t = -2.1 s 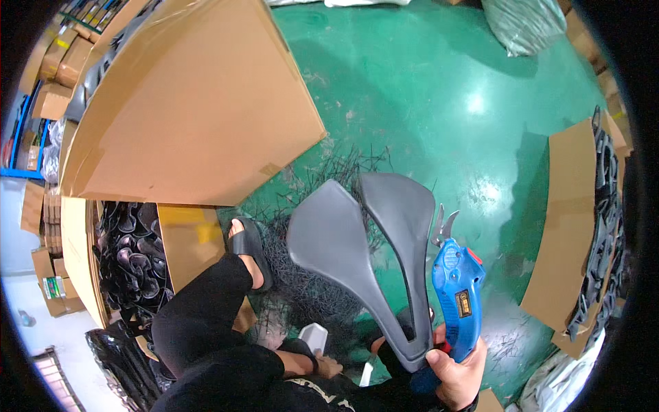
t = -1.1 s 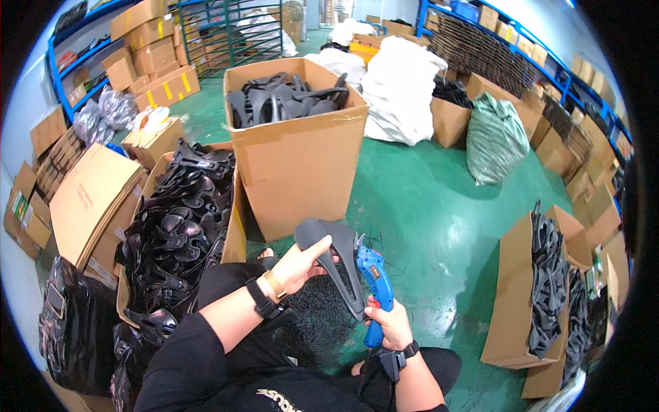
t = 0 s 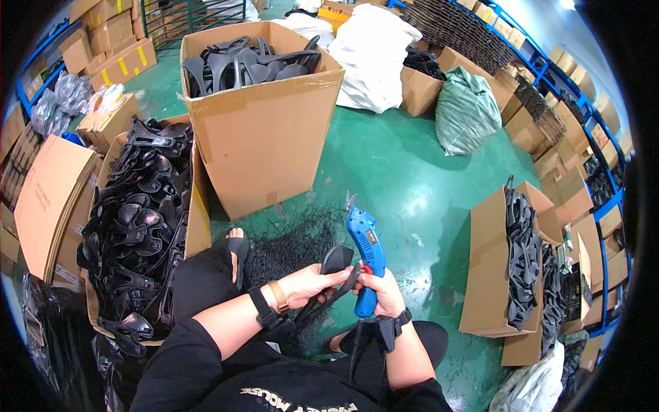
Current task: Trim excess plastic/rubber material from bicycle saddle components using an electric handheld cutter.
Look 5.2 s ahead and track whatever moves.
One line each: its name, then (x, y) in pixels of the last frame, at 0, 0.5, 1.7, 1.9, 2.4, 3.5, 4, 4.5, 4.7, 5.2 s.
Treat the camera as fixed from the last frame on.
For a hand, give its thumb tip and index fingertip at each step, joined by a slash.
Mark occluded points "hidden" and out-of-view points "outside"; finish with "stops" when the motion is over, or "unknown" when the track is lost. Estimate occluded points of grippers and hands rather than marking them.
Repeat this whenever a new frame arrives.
dark gray bicycle saddle cover: (336, 272) (313, 266) (329, 258) (329, 257) (288, 221) (323, 245) (313, 240) (301, 253) (300, 258) (304, 262)
blue electric cutter: (369, 250) (371, 268) (384, 250) (387, 250) (365, 259) (399, 247) (377, 259) (352, 272) (348, 279) (361, 271)
left hand: (347, 275)/(351, 280) (312, 229)/(322, 246) (331, 311)/(348, 284) (336, 293)/(339, 277) (298, 223)/(300, 212) (320, 271)/(325, 256) (289, 223)/(296, 218) (287, 222)/(289, 213) (289, 224)/(292, 213) (303, 230)/(308, 208)
right hand: (359, 278)/(359, 266) (368, 293)/(363, 287) (365, 278)/(373, 265) (366, 278)/(375, 266) (356, 287)/(356, 279) (379, 276)/(386, 262) (364, 290)/(369, 274) (351, 296)/(346, 292) (346, 302)/(345, 298) (354, 294)/(353, 291)

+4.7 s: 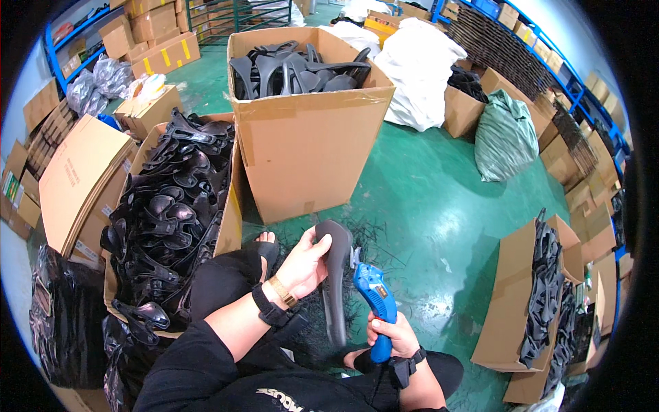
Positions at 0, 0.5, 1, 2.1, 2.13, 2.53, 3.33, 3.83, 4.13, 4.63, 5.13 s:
dark gray bicycle saddle cover: (335, 273) (340, 278) (340, 242) (337, 245) (337, 245) (347, 253) (368, 258) (347, 240) (330, 230) (301, 224) (315, 230)
blue electric cutter: (378, 300) (393, 294) (376, 306) (375, 307) (376, 307) (406, 276) (418, 281) (390, 296) (394, 292) (358, 315) (363, 307)
left hand: (328, 238)/(333, 227) (343, 247)/(349, 224) (338, 234)/(339, 228) (347, 250)/(353, 249) (348, 252)/(354, 250) (365, 277)/(362, 273) (360, 266)/(352, 241) (338, 240)/(340, 221) (341, 244)/(335, 225) (302, 215)/(328, 222) (323, 225)/(340, 220)
right hand: (373, 323)/(371, 318) (381, 316)/(381, 312) (368, 329)/(369, 326) (367, 335)/(365, 334) (368, 334)/(365, 333) (394, 295)/(392, 291) (403, 304)/(399, 294) (375, 328)/(373, 315) (387, 319)/(378, 310) (353, 341)/(351, 338) (359, 339)/(357, 336)

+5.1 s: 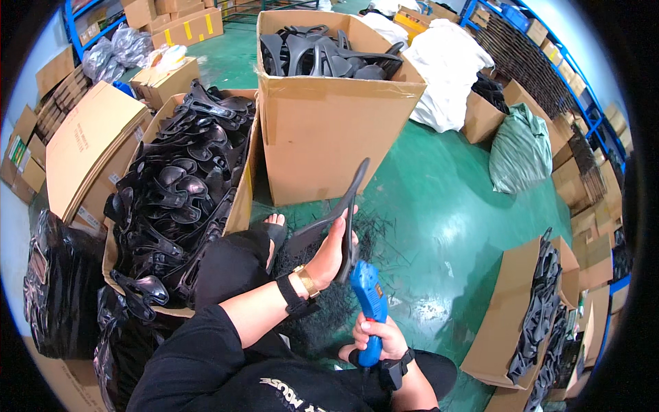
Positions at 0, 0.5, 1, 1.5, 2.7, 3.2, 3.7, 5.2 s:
dark gray bicycle saddle cover: (335, 218) (341, 225) (349, 240) (360, 264) (309, 24) hidden hidden hidden
blue electric cutter: (371, 301) (368, 315) (374, 303) (387, 291) (435, 274) (414, 249) (406, 260) (411, 276)
left hand: (343, 214)/(358, 210) (348, 223)/(366, 212) (353, 252)/(362, 253) (360, 277)/(371, 267) (354, 104)/(360, 95) (183, 344)/(184, 340) (178, 371)/(160, 362) (156, 347)/(159, 340)
right hand: (363, 333)/(361, 329) (362, 341)/(360, 340) (365, 331)/(364, 330) (375, 316)/(374, 316) (416, 290)/(415, 296) (405, 268)/(404, 279) (399, 269)/(397, 280) (406, 284)/(406, 294)

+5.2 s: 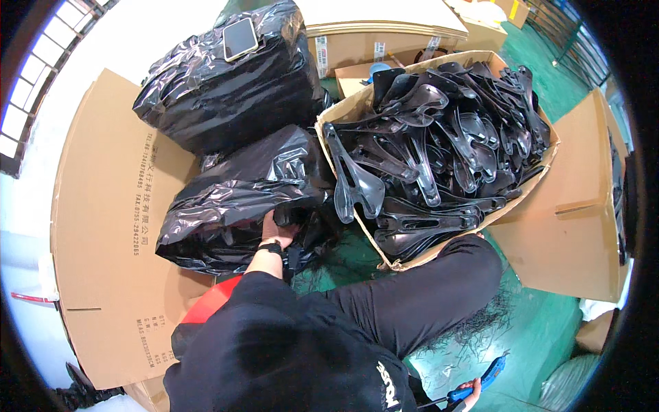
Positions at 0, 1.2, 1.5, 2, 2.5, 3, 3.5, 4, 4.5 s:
blue electric cutter: (487, 378) (490, 361) (489, 360) (488, 370) (486, 370) (486, 385) (486, 376) (490, 381) (487, 386)
stack of gray saddle covers: (292, 214) (246, 257) (389, 231) (481, 187) (479, 200) stops
thin stack of gray saddle covers: hidden hidden hidden hidden hidden hidden hidden (304, 240) (482, 179)
left hand: (274, 207)/(283, 205) (204, 263)/(220, 258) (306, 262)/(336, 241) (460, 223)/(443, 192) (291, 217)/(293, 217) (293, 207)/(292, 207) (243, 207)/(246, 212) (255, 285)/(264, 284) (446, 236)/(441, 232)
right hand: (480, 378)/(470, 383) (480, 364)/(477, 366) (477, 365)/(474, 367) (479, 372)/(469, 376) (477, 374)/(469, 377) (476, 389)/(465, 393) (477, 377)/(468, 382) (477, 385)/(469, 389) (472, 392)/(472, 389)

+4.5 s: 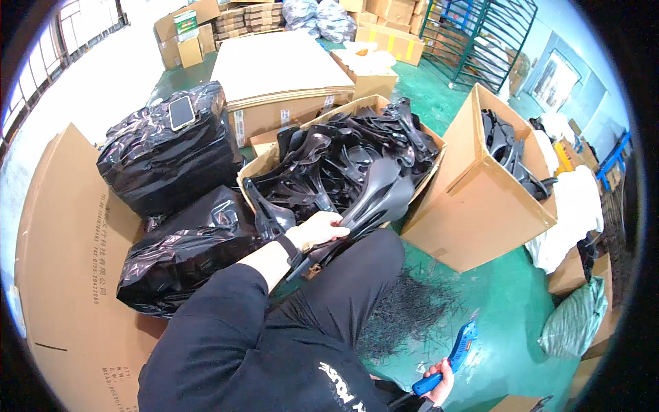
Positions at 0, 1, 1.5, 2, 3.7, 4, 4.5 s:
blue electric cutter: (459, 350) (454, 349) (453, 347) (452, 343) (445, 348) (441, 346) (437, 346)
stack of gray saddle covers: (377, 213) (381, 203) (352, 182) (339, 182) stops
thin stack of gray saddle covers: (378, 197) (381, 188) (349, 169) (335, 172) stops
left hand: (349, 234)/(345, 234) (365, 204)/(363, 202) (339, 172)/(342, 180) (320, 180)/(311, 172) (226, 253)/(223, 252) (206, 233)/(202, 233) (181, 229)/(177, 230)
right hand: (447, 360)/(446, 360) (441, 356)/(437, 360) (441, 355)/(435, 360) (442, 355)/(435, 360) (434, 360)/(434, 361) (430, 357)/(431, 357) (428, 357)/(427, 357)

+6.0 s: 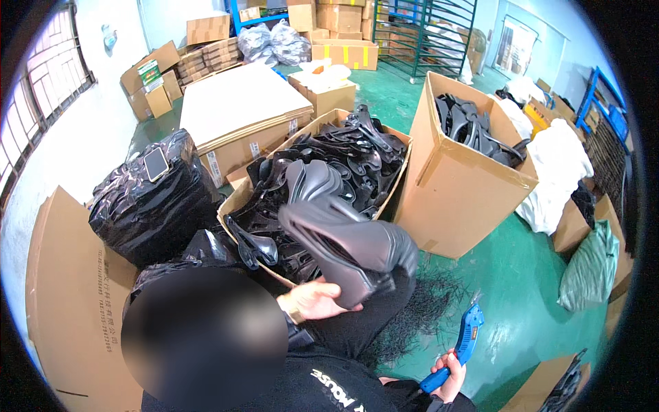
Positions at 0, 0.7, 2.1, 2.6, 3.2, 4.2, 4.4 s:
blue electric cutter: (465, 339) (421, 351) (389, 370) stops
thick stack of gray saddle covers: (348, 245) (398, 262) (424, 325) (378, 304) (366, 296) (357, 218) (354, 225)
left hand: (335, 283)/(355, 274) (376, 294)/(410, 295) (387, 346)/(420, 246) (337, 246)/(380, 249) (323, 237)/(369, 247) (346, 178)/(358, 182) (341, 190)/(350, 193)
right hand: (452, 353)/(451, 351) (410, 354)/(417, 350) (427, 370)/(468, 302) (412, 355)/(454, 302) (395, 349)/(438, 303) (414, 329)/(422, 318) (419, 329)/(425, 320)

